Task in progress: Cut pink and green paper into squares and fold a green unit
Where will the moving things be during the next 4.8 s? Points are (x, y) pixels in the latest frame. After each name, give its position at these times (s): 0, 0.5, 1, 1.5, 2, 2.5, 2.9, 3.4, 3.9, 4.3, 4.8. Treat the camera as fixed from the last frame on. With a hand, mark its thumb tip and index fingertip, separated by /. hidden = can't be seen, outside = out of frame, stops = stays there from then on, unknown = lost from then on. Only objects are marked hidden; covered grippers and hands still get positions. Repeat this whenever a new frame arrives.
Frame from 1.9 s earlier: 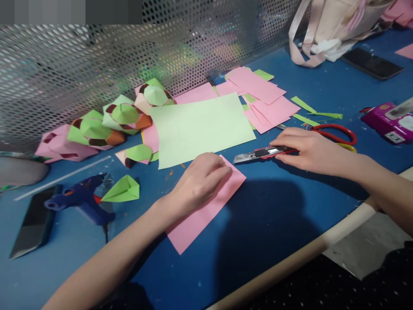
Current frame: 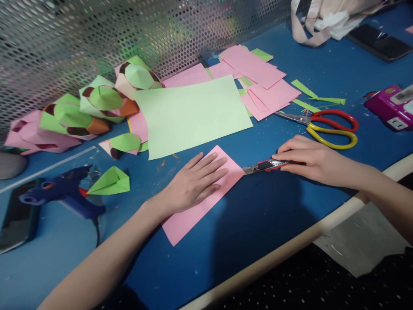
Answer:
red and black utility knife: (269, 165) (268, 168) (268, 171) (268, 173) (267, 176) (263, 181) (260, 184) (258, 187) (256, 188) (254, 191) (251, 195)
right hand: (285, 168)/(272, 163) (285, 172)/(271, 166) (284, 175)/(269, 169) (285, 178)/(270, 170) (283, 180)/(268, 172) (279, 186)/(265, 177) (277, 189)/(263, 180) (274, 191)/(260, 182) (272, 193)/(258, 185) (270, 196)/(257, 187) (266, 200)/(254, 193)

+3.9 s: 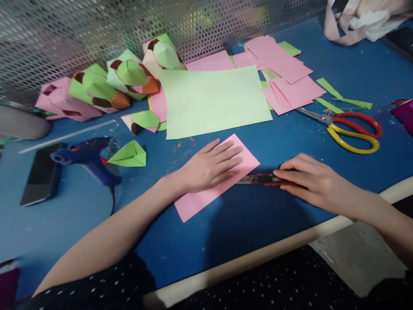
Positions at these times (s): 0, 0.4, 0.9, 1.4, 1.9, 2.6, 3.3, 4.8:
red and black utility knife: (270, 179) (267, 181) (263, 185) (259, 188) (254, 191) (249, 194) (241, 199) (226, 211)
right hand: (286, 185)/(272, 176) (283, 187)/(270, 178) (279, 191)/(267, 183) (273, 193)/(263, 187) (269, 196)/(259, 187) (264, 199)/(252, 191) (256, 204)/(244, 195) (240, 215)/(226, 208)

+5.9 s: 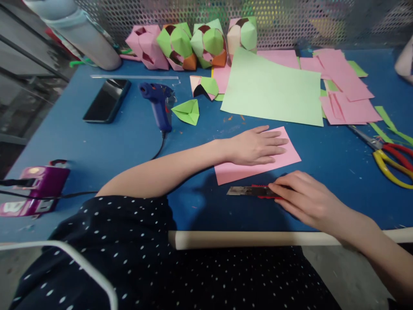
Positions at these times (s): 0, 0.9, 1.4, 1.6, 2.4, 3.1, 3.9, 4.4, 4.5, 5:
red and black utility knife: (261, 192) (361, 150) stops
pink paper sheet: (256, 160) (249, 164) (250, 162) (250, 161) (247, 160) (237, 159) (254, 160) (277, 165) (284, 155) (279, 147)
pink paper strip: hidden hidden hidden hidden hidden (276, 151) (291, 102) (291, 110) stops
left hand: (272, 162)/(284, 152) (273, 160)/(286, 150) (268, 148)/(288, 135) (261, 140)/(278, 126) (259, 133)/(271, 123) (257, 119)/(260, 108) (263, 122)/(260, 113) (270, 130)/(265, 123) (270, 134)/(267, 124) (263, 127)/(262, 118)
right hand: (283, 199)/(271, 188) (291, 140)/(285, 134) (286, 141)/(279, 133) (294, 139)/(282, 136) (275, 152)/(266, 131) (302, 128)/(298, 118) (331, 101)/(344, 86) (296, 122)/(295, 123) (303, 116)/(303, 119) (302, 143)/(298, 141)

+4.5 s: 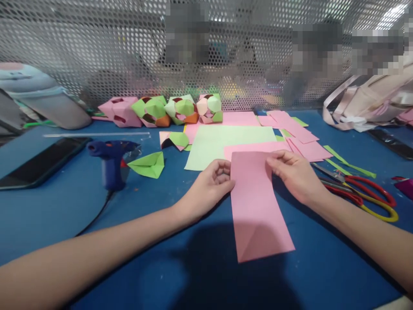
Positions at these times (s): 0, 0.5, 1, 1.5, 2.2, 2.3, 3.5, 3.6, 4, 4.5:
pink paper sheet: (257, 203) (249, 195) (245, 196) (244, 197) (244, 198) (244, 198) (244, 198) (244, 198) (246, 198) (248, 198)
left hand: (238, 182)/(234, 171) (231, 174)/(229, 166) (234, 176)/(236, 170) (230, 175)/(234, 171) (229, 176)/(234, 177) (229, 176)/(234, 178) (229, 175)/(233, 176) (229, 175)/(233, 176) (225, 173)/(231, 172) (227, 217)/(226, 225)
right hand: (265, 161)/(267, 162) (271, 188)/(265, 188) (269, 210)/(260, 212) (267, 216)/(260, 216) (273, 220)/(263, 222) (273, 220)/(264, 223) (279, 217)/(268, 225) stops

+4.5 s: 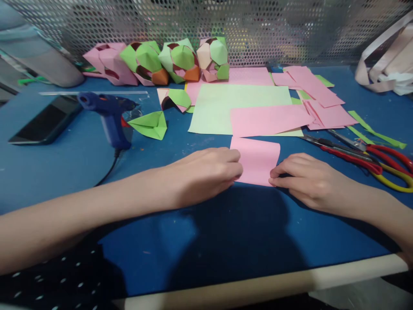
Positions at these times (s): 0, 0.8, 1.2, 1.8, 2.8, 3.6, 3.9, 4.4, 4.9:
left hand: (232, 177)/(232, 184) (235, 191)/(236, 194) (270, 245)/(266, 194) (273, 258)/(272, 200) (272, 258)/(269, 195) (270, 256)/(269, 196) (268, 250)/(265, 197) (275, 259)/(268, 203) (278, 254)/(270, 199)
right hand: (285, 183)/(272, 185) (285, 185)/(271, 187) (283, 187)/(272, 187) (249, 238)/(226, 184) (236, 187)/(224, 150) (286, 177)/(277, 149) (278, 203)/(263, 181) (279, 201)/(263, 177) (281, 197)/(263, 177)

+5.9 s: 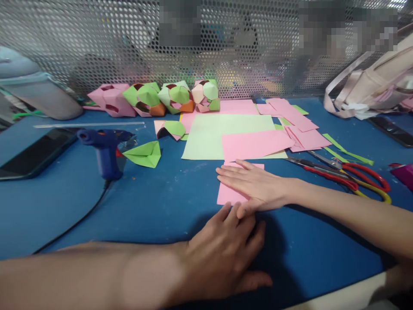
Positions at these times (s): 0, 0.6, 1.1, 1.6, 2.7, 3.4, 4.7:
red and black utility knife: (321, 172) (321, 172) (321, 172) (321, 172) hidden (306, 176) (318, 205)
pink paper sheet: (240, 184) (243, 184) (243, 186) (242, 185) (250, 196) (249, 192) (254, 205)
pink paper strip: (257, 144) (272, 142) (275, 142) stops
left hand: (273, 285)/(263, 225) (272, 283)/(263, 225) (273, 285)/(263, 226) (264, 244)/(259, 211) (240, 186)/(236, 167) (238, 176)/(234, 179) (254, 221)/(268, 202)
right hand: (231, 214)/(215, 178) (272, 202)/(255, 165) (238, 191)/(226, 165) (256, 179)/(254, 177) unknown

